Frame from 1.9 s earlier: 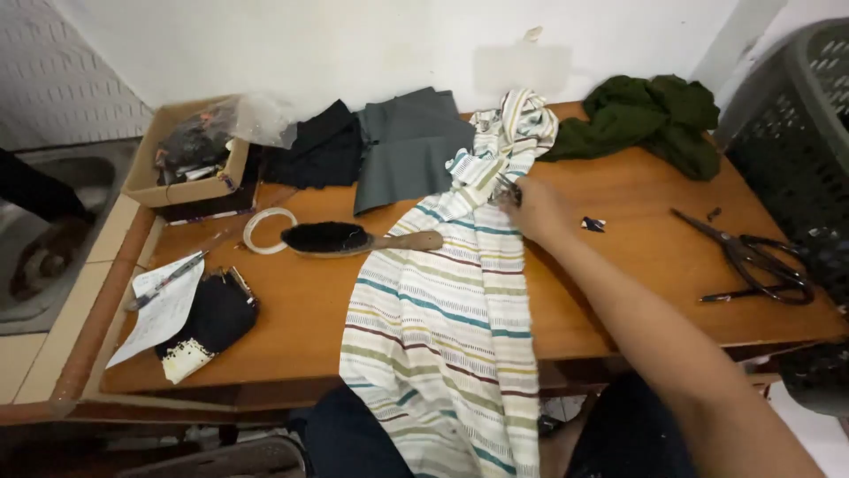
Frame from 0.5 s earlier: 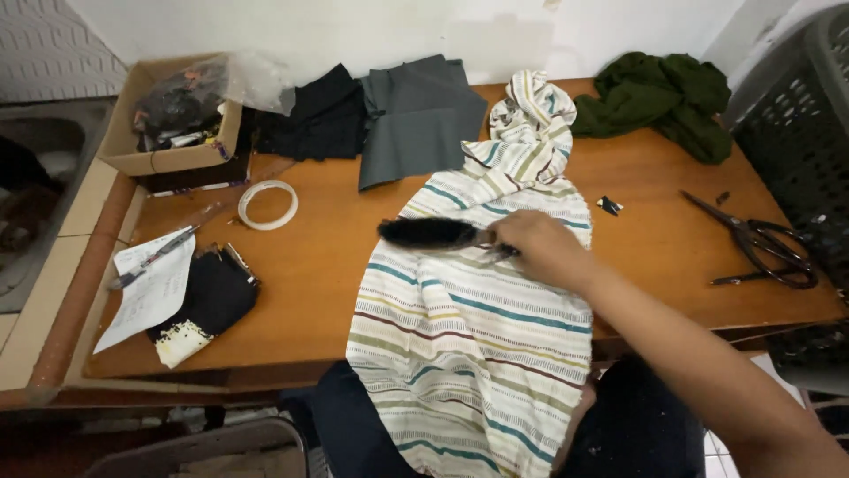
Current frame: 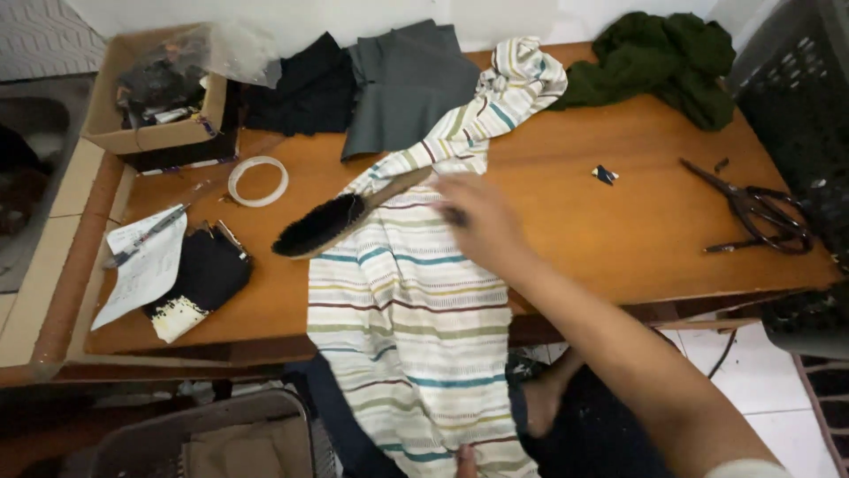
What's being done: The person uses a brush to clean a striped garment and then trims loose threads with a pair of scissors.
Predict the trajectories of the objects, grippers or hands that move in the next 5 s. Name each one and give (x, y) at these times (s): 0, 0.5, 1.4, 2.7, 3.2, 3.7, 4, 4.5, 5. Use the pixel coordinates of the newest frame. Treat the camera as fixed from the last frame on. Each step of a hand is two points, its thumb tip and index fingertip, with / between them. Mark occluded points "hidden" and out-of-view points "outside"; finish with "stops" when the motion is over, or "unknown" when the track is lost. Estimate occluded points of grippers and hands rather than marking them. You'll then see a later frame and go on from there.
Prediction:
striped garment: hidden (414, 327) (412, 316) (439, 313) (448, 318) (449, 318) (449, 322) stops
small black thread snips: (454, 215) (576, 444) (553, 469) outside (585, 454) (590, 401) (565, 388) (586, 396) outside
right hand: (444, 212)/(442, 205) (529, 454)/(573, 472) outside outside (547, 449)/(576, 475) (541, 396)/(578, 418) (519, 394)/(553, 407) (544, 377)/(558, 404) outside

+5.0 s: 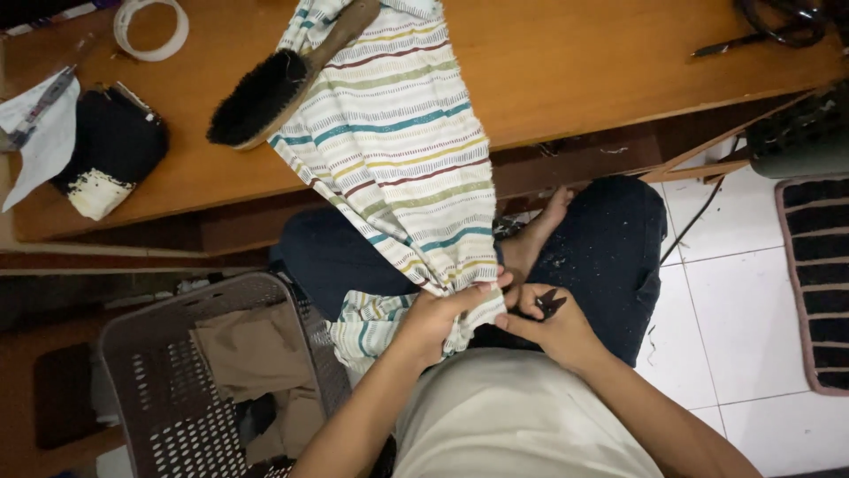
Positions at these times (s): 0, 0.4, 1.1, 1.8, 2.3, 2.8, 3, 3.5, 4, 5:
striped garment: (405, 159) (407, 156) (417, 158) (437, 170) (424, 106) (412, 113) (412, 121) (423, 121) (432, 99) (447, 109)
small black thread snips: (548, 304) (575, 319) (583, 319) (573, 278) (545, 194) (548, 212) (544, 221) (563, 234) (571, 242) (546, 255)
left hand: (496, 287)/(499, 269) (493, 272)/(478, 268) (506, 293)/(493, 258) (467, 73)/(452, 18) outside (300, 163)/(232, 178) (362, 220)/(345, 196) (417, 206)/(438, 199) (512, 203)/(507, 185) (537, 217)/(519, 192)
right hand: (492, 324)/(538, 322) (517, 332)/(561, 340) (537, 325)/(566, 336) (527, 281)/(559, 293) (498, 202)/(535, 207) (494, 218)/(533, 225) (496, 230)/(534, 236) (508, 240)/(547, 249) (525, 247)/(562, 257) (551, 226)/(530, 256)

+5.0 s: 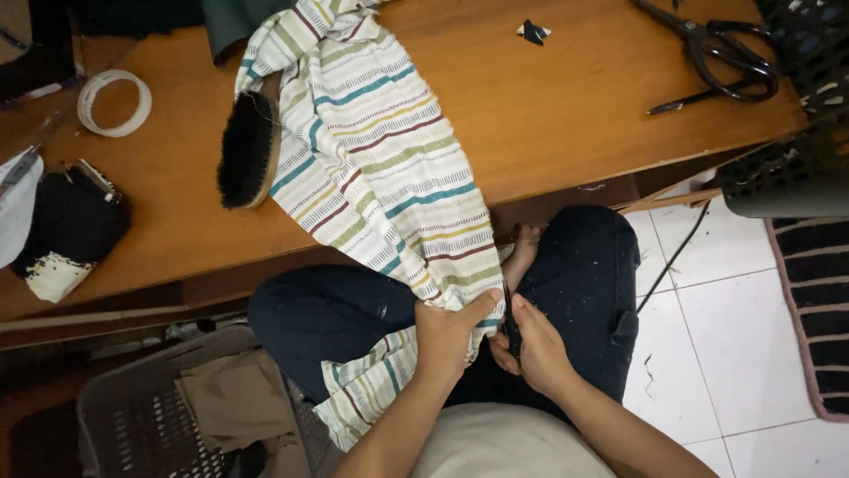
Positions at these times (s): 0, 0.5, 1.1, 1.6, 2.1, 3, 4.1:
right hand: (515, 296)/(496, 325) (510, 293)/(487, 316) (508, 290)/(485, 317) (513, 296)/(489, 320) (509, 292)/(481, 306) (509, 292)/(479, 312) (508, 283)/(482, 289)

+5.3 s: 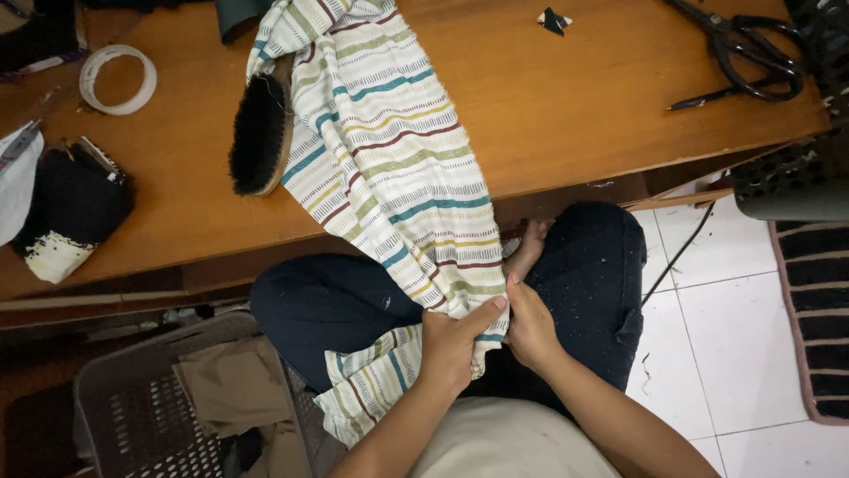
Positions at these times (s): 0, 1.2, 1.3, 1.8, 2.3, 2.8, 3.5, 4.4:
right hand: (514, 276)/(484, 287) (516, 278)/(487, 288) (514, 278)/(485, 283) (513, 272)/(477, 281) (511, 261)/(485, 278) (507, 259)/(469, 263) (509, 253)/(477, 290) (513, 253)/(479, 272)

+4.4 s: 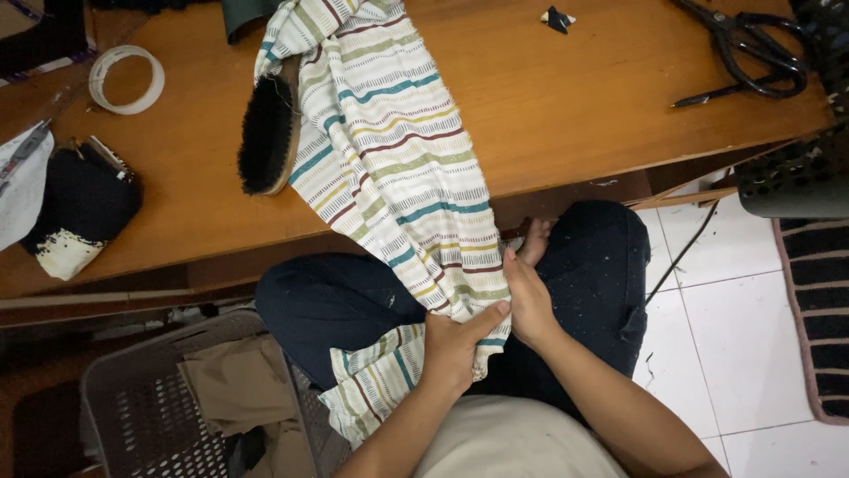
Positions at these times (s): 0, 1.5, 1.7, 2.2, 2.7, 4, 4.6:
small black thread snips: hidden hidden hidden (501, 251) (497, 241) (497, 237) (524, 296)
left hand: (511, 301)/(484, 270) (511, 301)/(486, 271) (512, 301)/(486, 272) (512, 302)/(486, 272) (513, 304)/(490, 277) (508, 320)/(482, 278) (451, 311)/(446, 287)
right hand: (518, 249)/(484, 268) (504, 242)/(473, 250) (507, 239)/(473, 257) (503, 238)/(483, 247) (503, 229)/(478, 243) (506, 222)/(472, 246) (495, 297)/(495, 299)

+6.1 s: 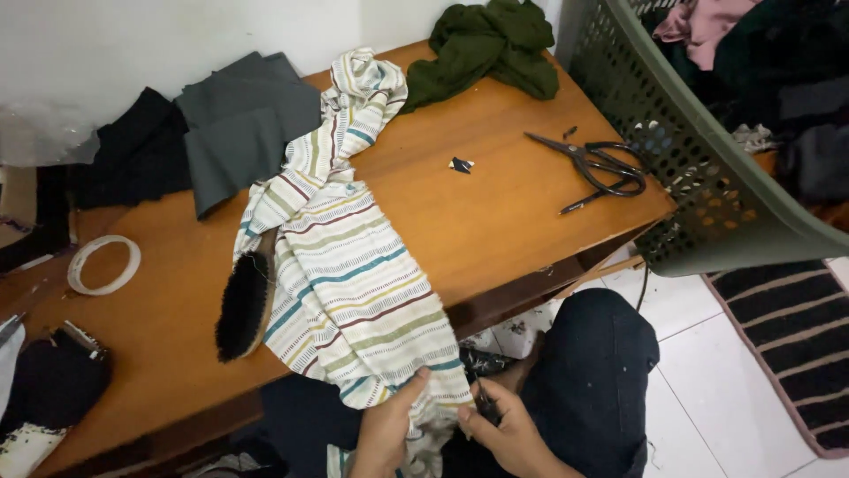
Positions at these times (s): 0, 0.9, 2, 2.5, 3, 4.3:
striped garment: (356, 272) (350, 300) (360, 303) stops
small black thread snips: (484, 402) (499, 406) (499, 392) (482, 413) stops
left hand: (422, 368)/(403, 342) (445, 386)/(427, 362) (466, 385)/(429, 359) (464, 383)/(451, 360) (466, 381)/(460, 363) (475, 388)/(461, 367)
right hand: (458, 403)/(466, 410) (477, 410)/(482, 414) (502, 368)/(482, 389) (485, 395)/(470, 421) stops

